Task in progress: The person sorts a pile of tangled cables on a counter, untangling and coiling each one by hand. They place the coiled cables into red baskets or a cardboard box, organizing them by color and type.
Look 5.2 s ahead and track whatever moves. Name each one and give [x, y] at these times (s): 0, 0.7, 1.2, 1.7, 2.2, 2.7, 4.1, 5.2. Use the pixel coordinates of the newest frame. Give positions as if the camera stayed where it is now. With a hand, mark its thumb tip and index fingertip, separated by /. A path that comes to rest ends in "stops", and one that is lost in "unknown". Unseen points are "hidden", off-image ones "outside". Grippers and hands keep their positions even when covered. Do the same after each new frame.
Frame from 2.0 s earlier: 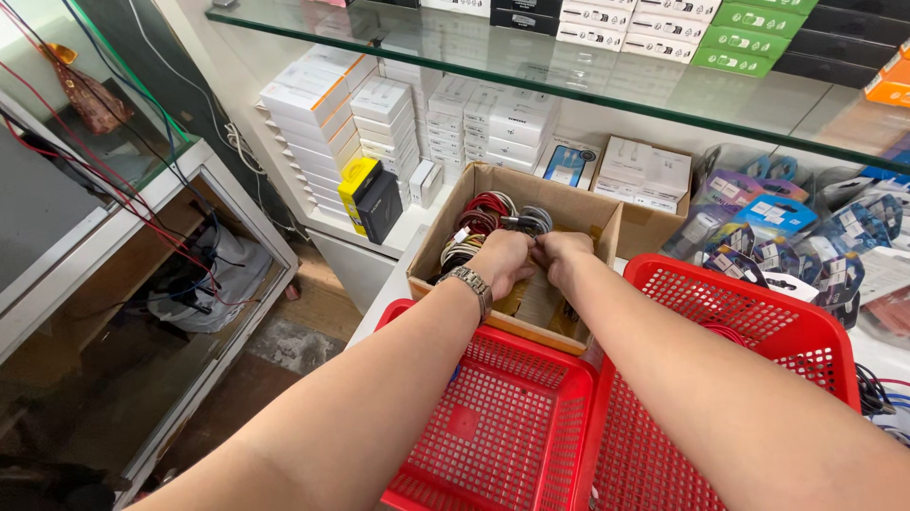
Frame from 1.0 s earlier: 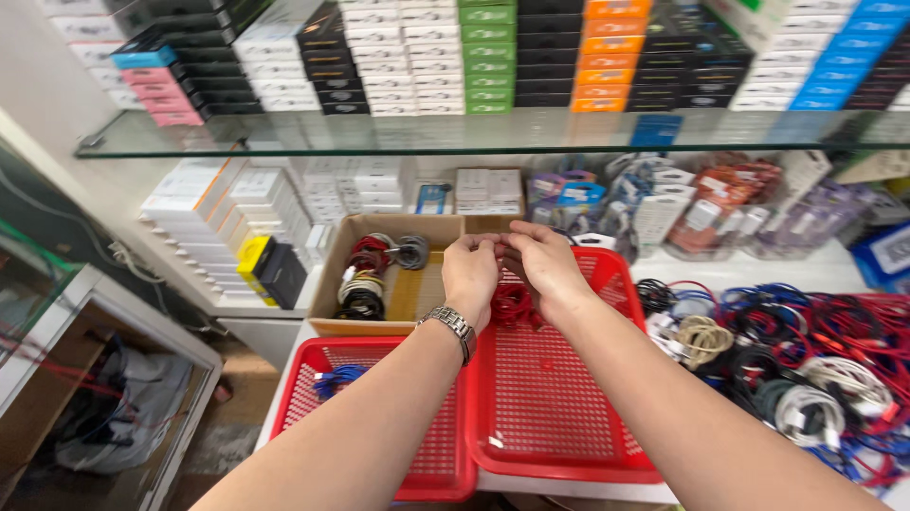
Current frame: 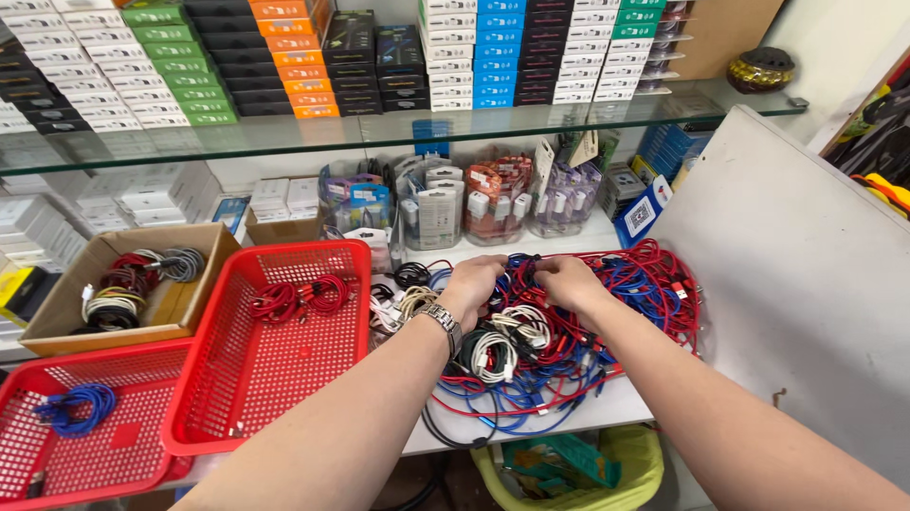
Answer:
red charging cable: hidden [555, 261] [565, 222] [576, 191] [585, 184] [549, 133] [629, 204] [497, 181]
left hand: [498, 272]/[505, 261] [523, 260]/[529, 264] [514, 252]/[511, 244] [566, 249]/[545, 235] [499, 220]/[494, 226] [521, 136]/[530, 140] [529, 216]/[526, 225] [473, 149]/[486, 154]
right hand: [538, 278]/[537, 270] [572, 258]/[576, 250] [617, 191]/[617, 200] [643, 146]/[619, 148] [677, 176]/[682, 180] [560, 215]/[549, 229] [859, 109]/[835, 113] [532, 271]/[534, 268]

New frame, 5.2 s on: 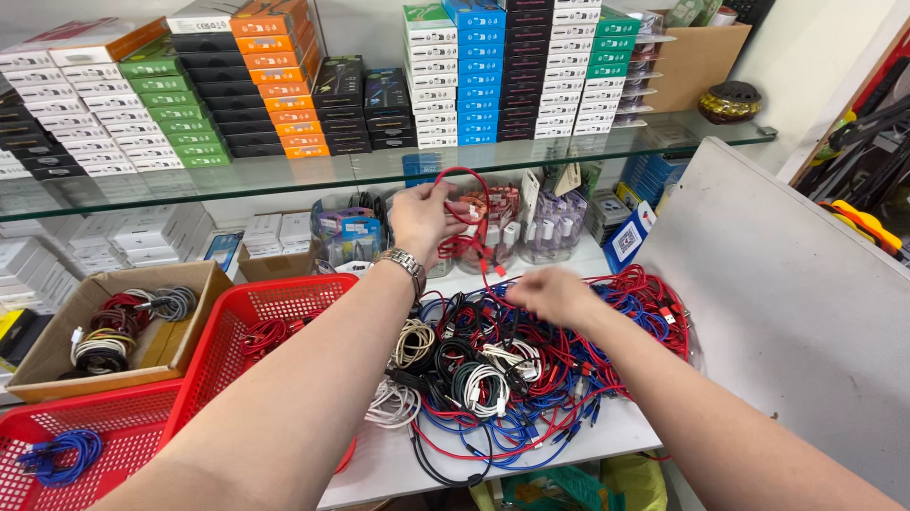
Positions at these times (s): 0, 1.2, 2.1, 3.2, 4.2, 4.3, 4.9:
red charging cable: [466, 213] [456, 278] [469, 306] [452, 266] [447, 272] [451, 265] [458, 262]
left hand: [441, 184]/[454, 187] [477, 236]/[490, 245] [466, 287]/[476, 306] [482, 277]/[487, 261] [461, 251]/[472, 264] [471, 257]/[478, 264] [479, 249]/[499, 269]
right hand: [505, 299]/[507, 296] [509, 271]/[498, 288] [491, 288]/[470, 269] [497, 269]/[490, 272] [527, 259]/[518, 264] [524, 216]/[520, 222] [512, 297]/[503, 264]

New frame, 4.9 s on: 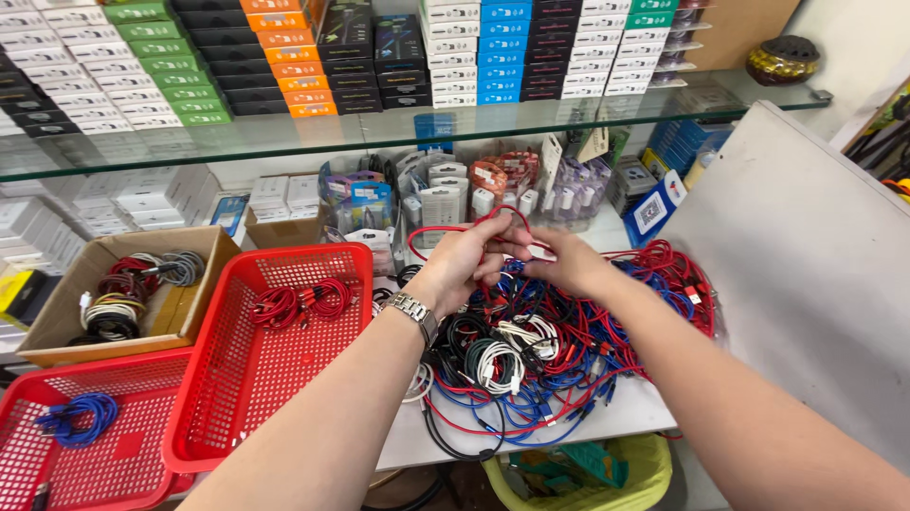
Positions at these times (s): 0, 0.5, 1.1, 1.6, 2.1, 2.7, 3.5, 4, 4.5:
red charging cable: [476, 231] [466, 197] [550, 241] [502, 280] [490, 299] [459, 299] [468, 285] [458, 307] [455, 275]
left hand: [500, 219]/[521, 242] [470, 222]/[470, 212] [528, 242]/[526, 266] [536, 270]/[535, 289] [512, 278]/[521, 314] [467, 269]/[479, 281] [443, 249]/[458, 262] [418, 230]/[449, 250] [436, 259]/[444, 290]
right hand: [532, 270]/[524, 234] [587, 100]/[569, 115] [736, 178]/[719, 211] [540, 281]/[535, 288] [532, 287]/[512, 271] [552, 268]/[540, 256] [506, 290]/[494, 295] [546, 317]/[544, 310] [524, 233]/[518, 235]

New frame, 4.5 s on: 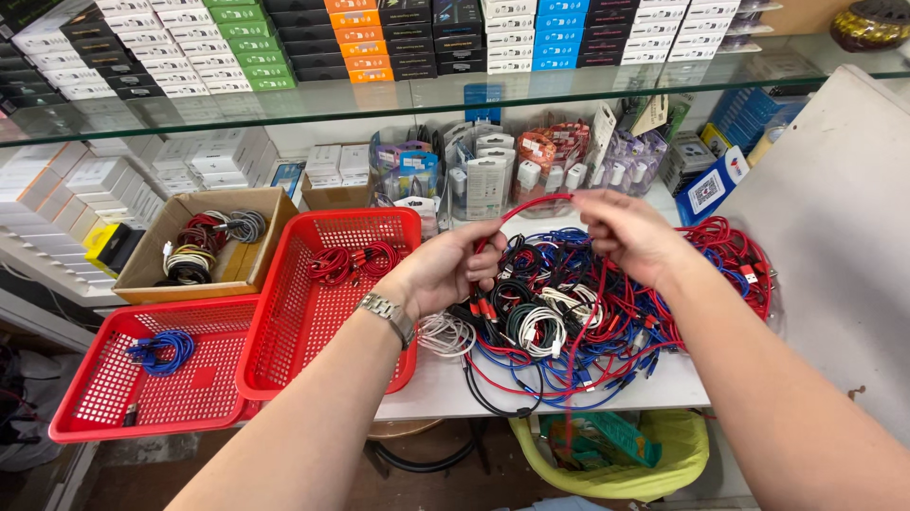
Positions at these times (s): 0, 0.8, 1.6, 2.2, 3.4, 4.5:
red charging cable: [512, 234] [529, 258] [489, 231] [548, 246] [535, 258] [525, 244]
left hand: [497, 215]/[503, 245] [540, 236]/[547, 264] [446, 155]/[461, 148] [538, 219]/[551, 241] [536, 232]/[543, 268] [537, 194]/[539, 208]
right hand: [583, 197]/[576, 200] [576, 221]/[572, 236] [534, 311]/[538, 312] [609, 214]/[594, 221] [591, 220]/[579, 229] [543, 289]/[519, 297]

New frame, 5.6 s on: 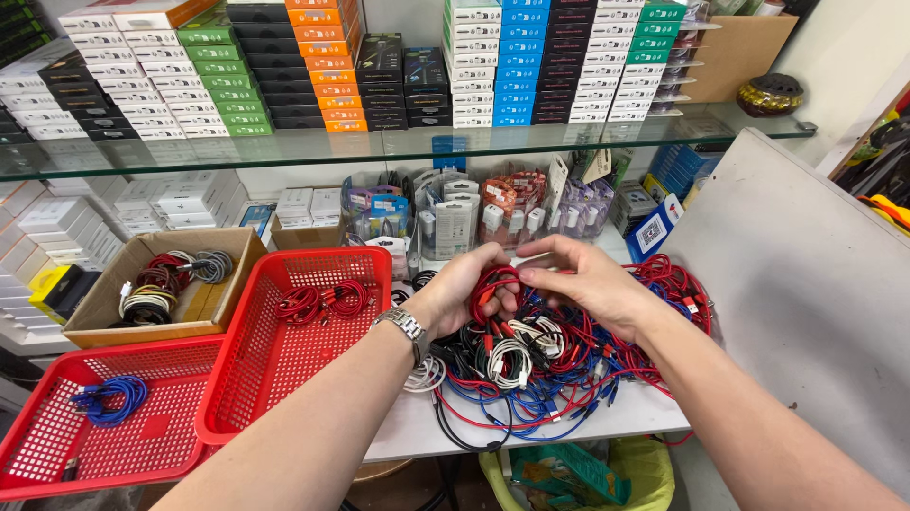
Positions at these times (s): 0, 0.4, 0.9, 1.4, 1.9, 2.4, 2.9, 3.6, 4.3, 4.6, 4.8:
red charging cable: [496, 291] [516, 284] [513, 275] [512, 266] [523, 247] [494, 246] [463, 245] [372, 284] [346, 288] stops
left hand: [501, 255]/[512, 284] [511, 255]/[519, 267] [498, 270]/[490, 267] [503, 266]/[512, 267] [508, 249]/[520, 243] [477, 244]/[484, 232] [442, 251]/[436, 228] [356, 298]/[339, 283] [313, 290]/[307, 281] [316, 300]/[315, 282] [314, 285]/[309, 263]
right hand: [526, 276]/[517, 269] [543, 261]/[535, 260] [558, 269]/[559, 257] [524, 267]/[528, 257] [541, 274]/[522, 259] [506, 271]/[505, 233] [486, 255]/[478, 259] [385, 290]/[386, 287] [347, 291]/[346, 292] [346, 286]/[341, 288] [343, 281]/[335, 282]

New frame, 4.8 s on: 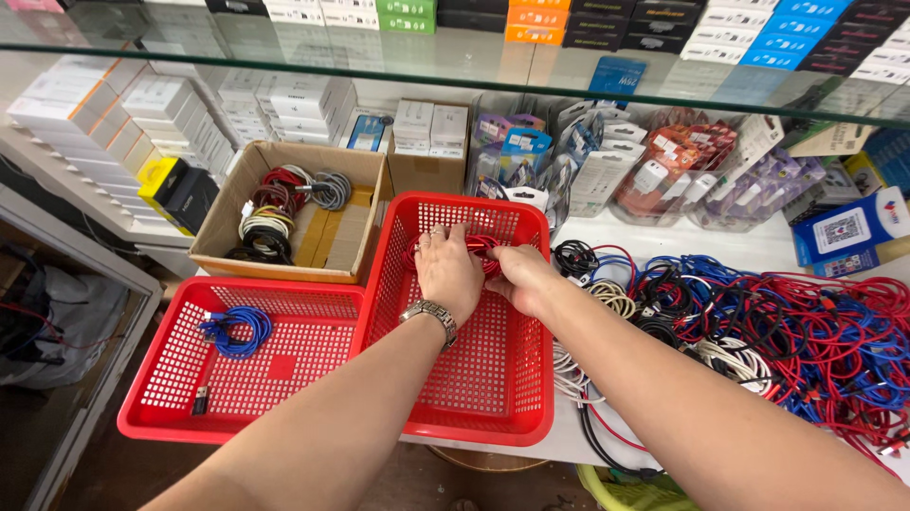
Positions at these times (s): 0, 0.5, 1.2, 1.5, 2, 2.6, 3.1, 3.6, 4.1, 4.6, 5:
black cable: hidden hidden hidden hidden hidden [807, 328] [852, 261] [832, 264] [828, 271] [863, 291] outside
coiled white cable: [737, 363] [737, 363] [737, 363] [737, 363] [749, 359] [701, 331] [730, 352] stops
left hand: [469, 255]/[464, 227] [573, 225]/[574, 210] [719, 320]/[708, 326] [690, 376]/[673, 366] [729, 341]/[710, 332] [677, 321]/[654, 298] [786, 267]/[766, 260] [741, 243]/[756, 244] [800, 244]/[811, 255] [793, 245]/[810, 251] outside/[860, 252]
right hand: [491, 251]/[480, 250] [578, 219]/[560, 215] [769, 331]/[759, 332] [767, 378]/[771, 365] [802, 341]/[792, 333] [810, 343]/[807, 309] [900, 254]/[874, 267] outside outside outside outside

